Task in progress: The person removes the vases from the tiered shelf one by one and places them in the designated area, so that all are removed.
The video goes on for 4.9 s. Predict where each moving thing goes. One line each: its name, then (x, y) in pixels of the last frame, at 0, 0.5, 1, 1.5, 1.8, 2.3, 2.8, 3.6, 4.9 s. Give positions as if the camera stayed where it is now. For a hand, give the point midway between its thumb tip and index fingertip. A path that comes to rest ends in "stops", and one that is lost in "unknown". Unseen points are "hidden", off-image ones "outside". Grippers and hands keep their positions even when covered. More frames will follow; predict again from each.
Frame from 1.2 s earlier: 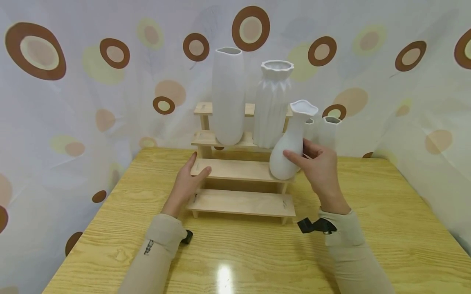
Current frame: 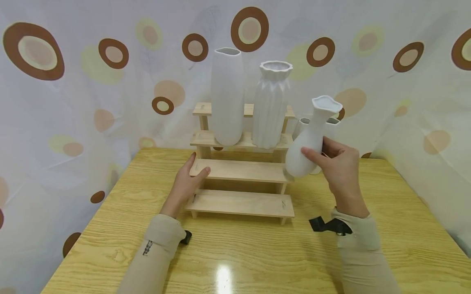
small white vase with flared rim: (309, 140) (316, 140) (320, 143) (317, 146) (312, 150) (307, 153) (304, 155) (301, 158) (302, 159)
right hand: (311, 141) (318, 142) (321, 145) (317, 148) (313, 151) (307, 154) (304, 157) (301, 159) (301, 161)

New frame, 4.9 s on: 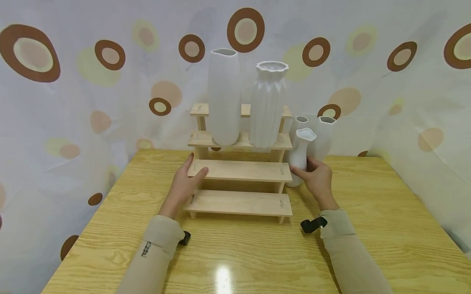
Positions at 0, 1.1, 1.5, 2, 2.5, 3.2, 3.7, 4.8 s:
right hand: (298, 160) (303, 157) (308, 154) (312, 149) (315, 144) (318, 142) (306, 143) (292, 142)

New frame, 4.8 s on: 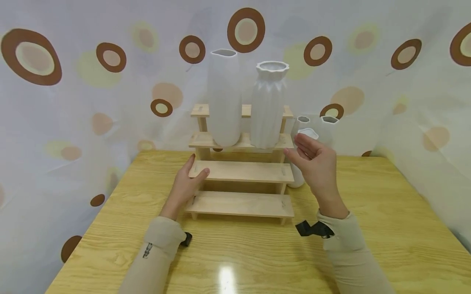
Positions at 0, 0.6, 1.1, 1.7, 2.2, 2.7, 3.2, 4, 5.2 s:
ribbed white vase: (268, 106) (268, 106) (268, 106) (268, 106) (268, 106) (268, 107) (268, 107) (271, 112) (282, 121)
right hand: (294, 142) (290, 135) (285, 131) (277, 127) (273, 124) (268, 122) (267, 122) (269, 128) (280, 137)

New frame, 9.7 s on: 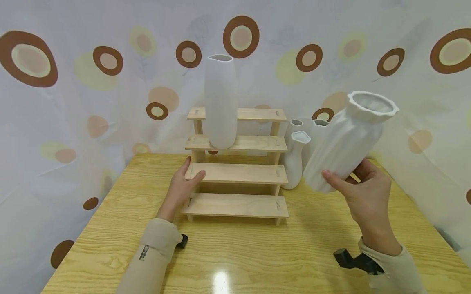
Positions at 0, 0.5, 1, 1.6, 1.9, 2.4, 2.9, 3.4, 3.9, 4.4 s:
ribbed white vase: (346, 144) (347, 146) (346, 147) (344, 149) (341, 150) (338, 151) (332, 153) (328, 156) (326, 158) (324, 160)
right hand: (333, 165) (334, 164) (334, 164) (333, 163) (331, 164) (329, 164) (325, 165) (323, 165) (321, 167) (320, 169)

